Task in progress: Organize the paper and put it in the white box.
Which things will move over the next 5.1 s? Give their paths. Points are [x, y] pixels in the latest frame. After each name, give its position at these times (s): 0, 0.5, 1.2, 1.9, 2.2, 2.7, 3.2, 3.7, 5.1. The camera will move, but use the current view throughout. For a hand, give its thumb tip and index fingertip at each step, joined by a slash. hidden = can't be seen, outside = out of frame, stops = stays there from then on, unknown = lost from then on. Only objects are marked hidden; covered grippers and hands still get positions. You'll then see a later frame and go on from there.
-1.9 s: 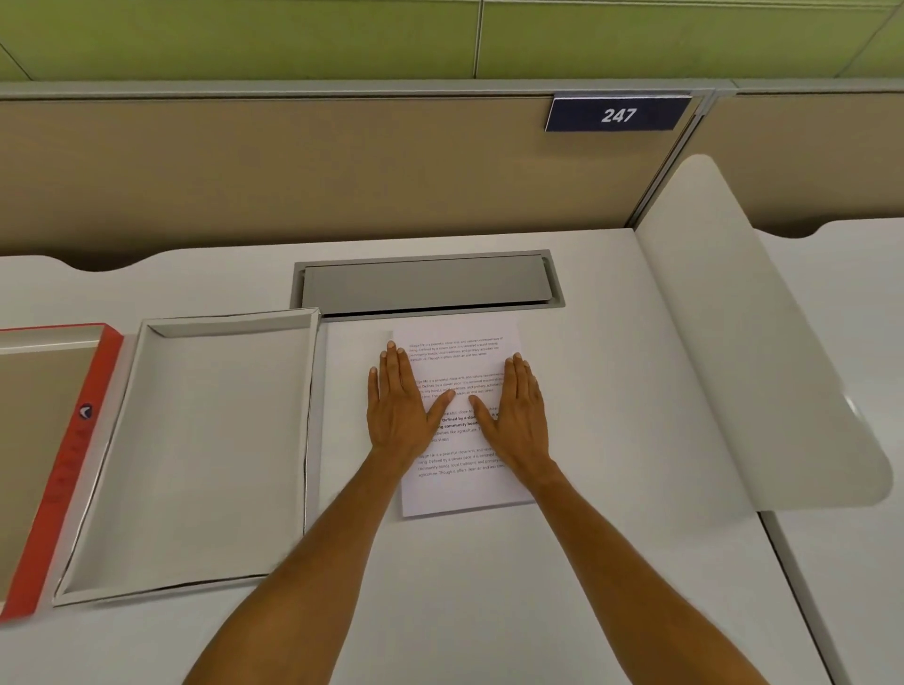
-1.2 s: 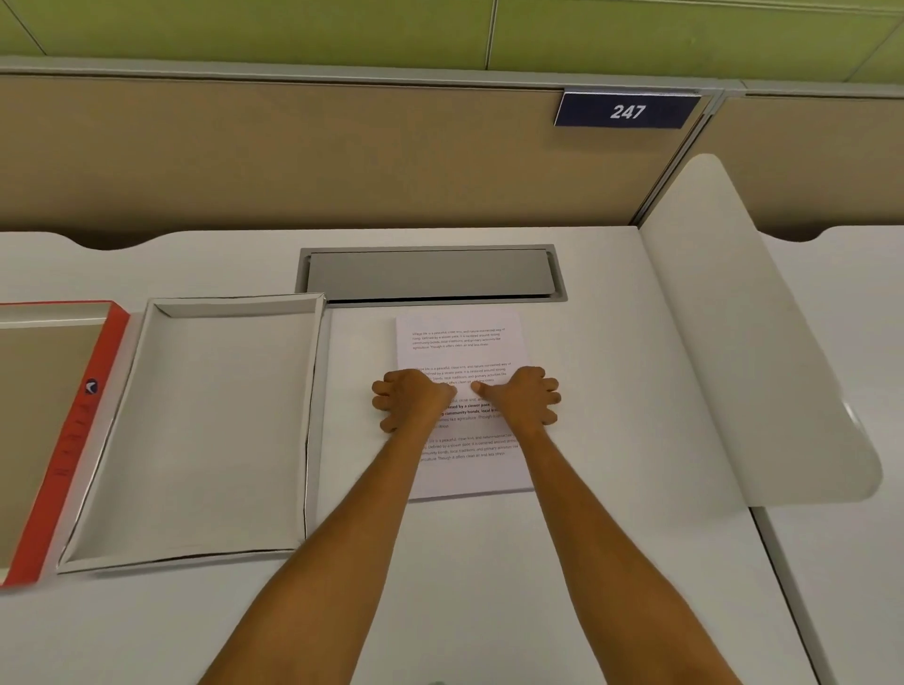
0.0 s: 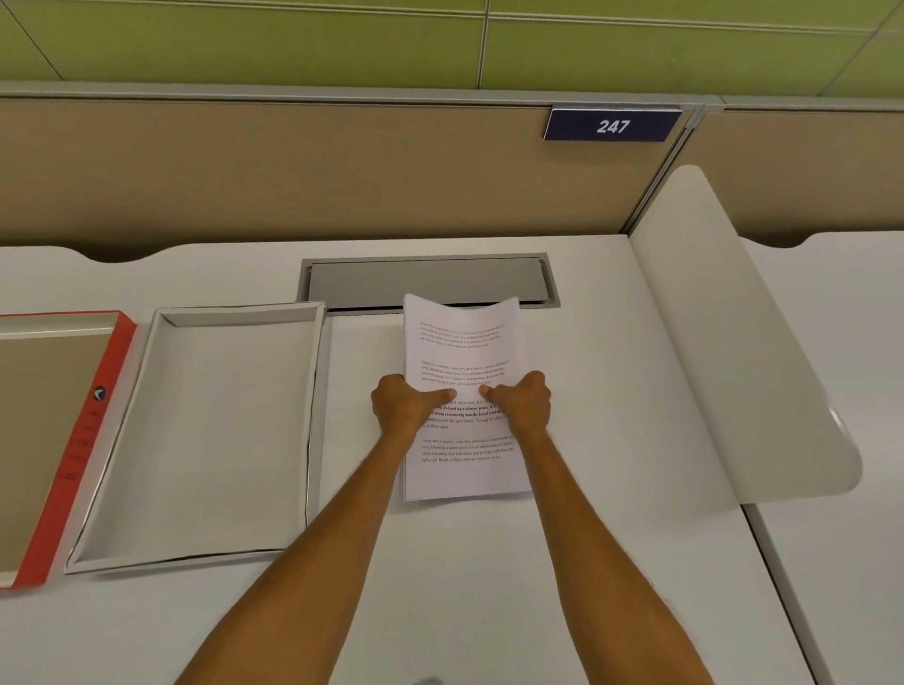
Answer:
stack of printed white paper: [465, 398] [478, 368] [483, 369] [477, 362] [471, 355] [450, 393] [387, 399] [278, 415] [210, 418]
left hand: [453, 389]/[427, 387] [455, 376]/[422, 356] [455, 374]/[418, 347] [446, 367]/[411, 346] [445, 356]/[412, 347] [423, 373]/[391, 364] [360, 383]/[332, 374] [255, 400]/[231, 394] [191, 407]/[165, 403]
right hand: [481, 387]/[514, 385] [495, 372]/[537, 352] [500, 375]/[543, 349] [494, 366]/[540, 342] [490, 354]/[536, 342] [474, 369]/[517, 363] [411, 375]/[453, 370] [304, 388]/[350, 381] [236, 404]/[281, 390]

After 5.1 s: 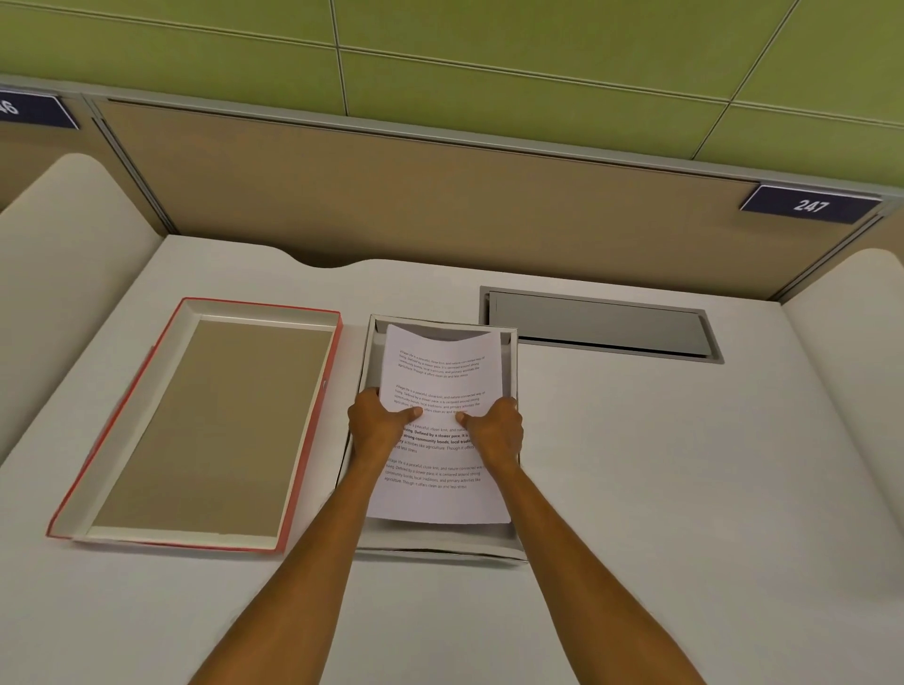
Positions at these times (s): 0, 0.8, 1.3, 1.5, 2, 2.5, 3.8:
left hand: [419, 409]/[396, 402] [416, 413]/[392, 406] [415, 414]/[387, 403] [418, 423]/[387, 402] [416, 427]/[384, 409] [425, 429]/[387, 395] [426, 460]/[425, 470]
right hand: [459, 412]/[491, 405] [455, 417]/[480, 408] [459, 431]/[491, 410] [457, 434]/[489, 410] [459, 433]/[492, 417] [455, 431]/[490, 411] [433, 368]/[443, 346]

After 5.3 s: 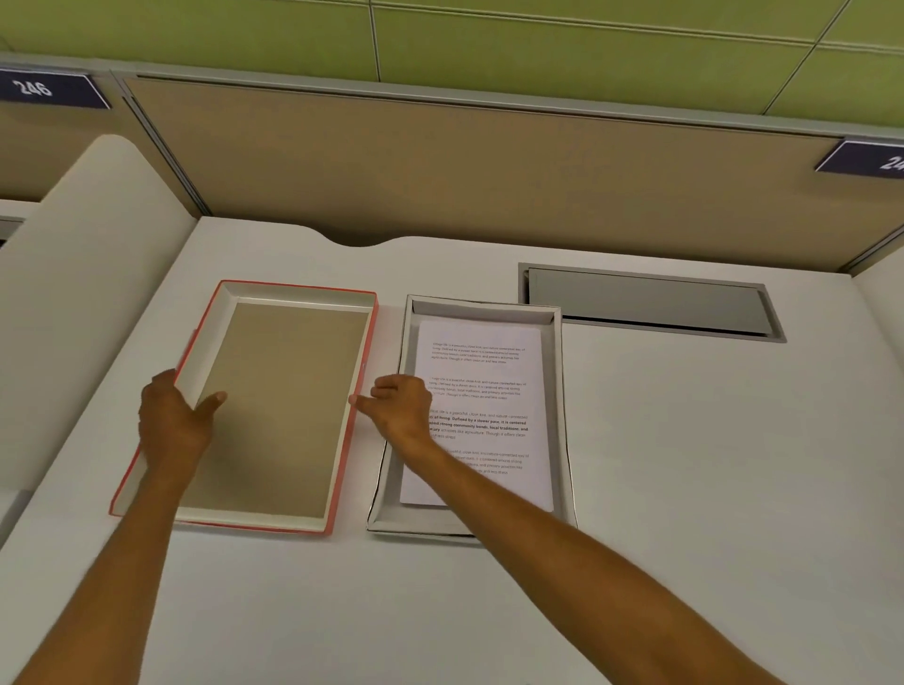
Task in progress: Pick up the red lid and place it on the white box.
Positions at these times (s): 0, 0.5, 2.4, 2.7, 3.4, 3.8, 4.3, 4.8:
red box lid: [267, 401] [262, 404] [272, 356] [337, 357] [481, 415] stops
left hand: [225, 398]/[174, 383] [182, 425]/[153, 426] unknown
right hand: [346, 400]/[374, 387] [340, 443]/[346, 440] [290, 296]/[295, 289] [401, 294]/[388, 287] [579, 390]/[586, 370] [577, 398]/[584, 378] [571, 400]/[574, 380] [515, 400]/[550, 359]

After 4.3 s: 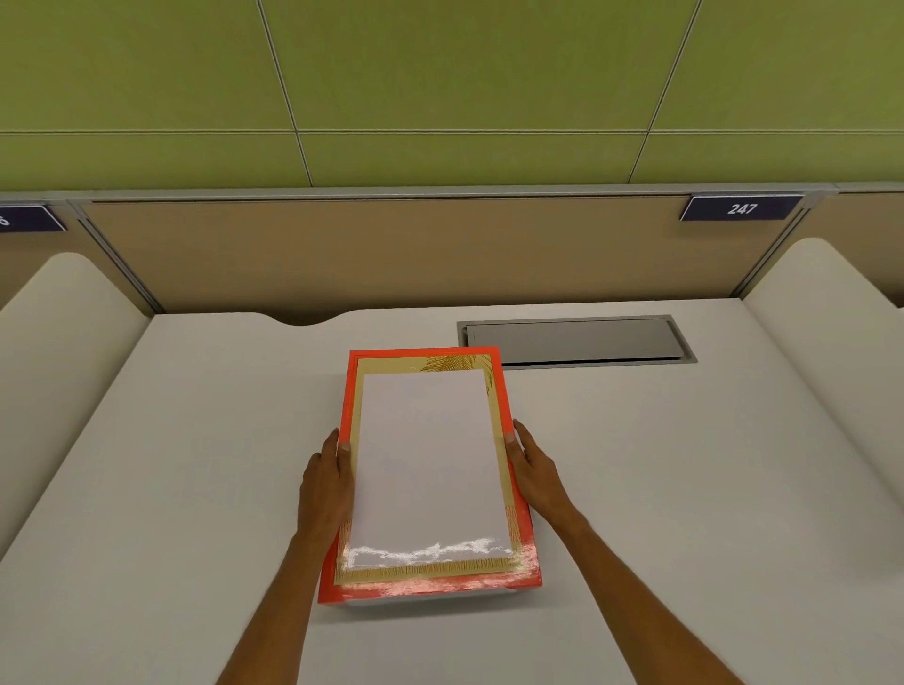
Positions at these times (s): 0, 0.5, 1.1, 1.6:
left hand: [346, 446]/[336, 433] [395, 446]/[367, 408] [404, 456]/[376, 421] [406, 458]/[376, 421]
right hand: [507, 438]/[512, 421] [455, 446]/[484, 404] [451, 453]/[483, 411] [451, 454]/[482, 413]

